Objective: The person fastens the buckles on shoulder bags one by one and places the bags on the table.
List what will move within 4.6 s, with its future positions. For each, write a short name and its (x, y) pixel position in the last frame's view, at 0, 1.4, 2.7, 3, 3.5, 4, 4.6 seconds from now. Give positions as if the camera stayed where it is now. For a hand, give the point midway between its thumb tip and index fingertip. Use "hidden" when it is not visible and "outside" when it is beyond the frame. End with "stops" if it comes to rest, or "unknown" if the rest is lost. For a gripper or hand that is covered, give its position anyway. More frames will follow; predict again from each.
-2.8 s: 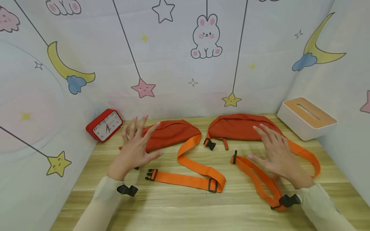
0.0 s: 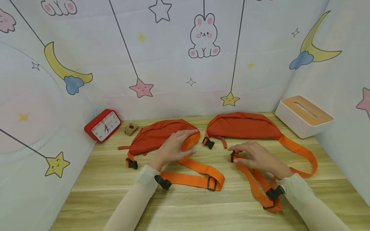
left hand: (194, 140) (203, 139) (204, 138) stops
right hand: (227, 154) (229, 156) (226, 149) (224, 147) (222, 145) (216, 144) (215, 142)

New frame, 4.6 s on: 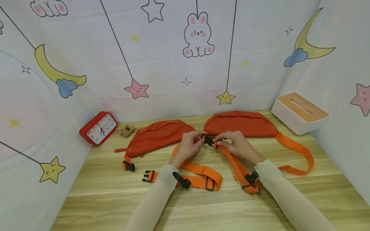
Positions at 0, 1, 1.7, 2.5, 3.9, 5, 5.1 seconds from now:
left hand: (203, 136) (204, 135) (203, 136) (187, 134) (136, 153) (125, 162) (125, 162)
right hand: (212, 142) (212, 138) (215, 128) (203, 130) (175, 149) (154, 165) (152, 166)

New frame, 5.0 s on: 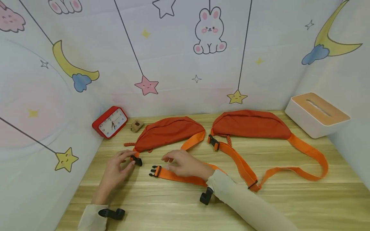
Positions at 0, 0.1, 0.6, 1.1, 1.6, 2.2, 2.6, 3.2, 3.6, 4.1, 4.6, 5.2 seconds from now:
right hand: (161, 162) (159, 162) (153, 172) (152, 171) (152, 166) (150, 161) (149, 157) (149, 155) stops

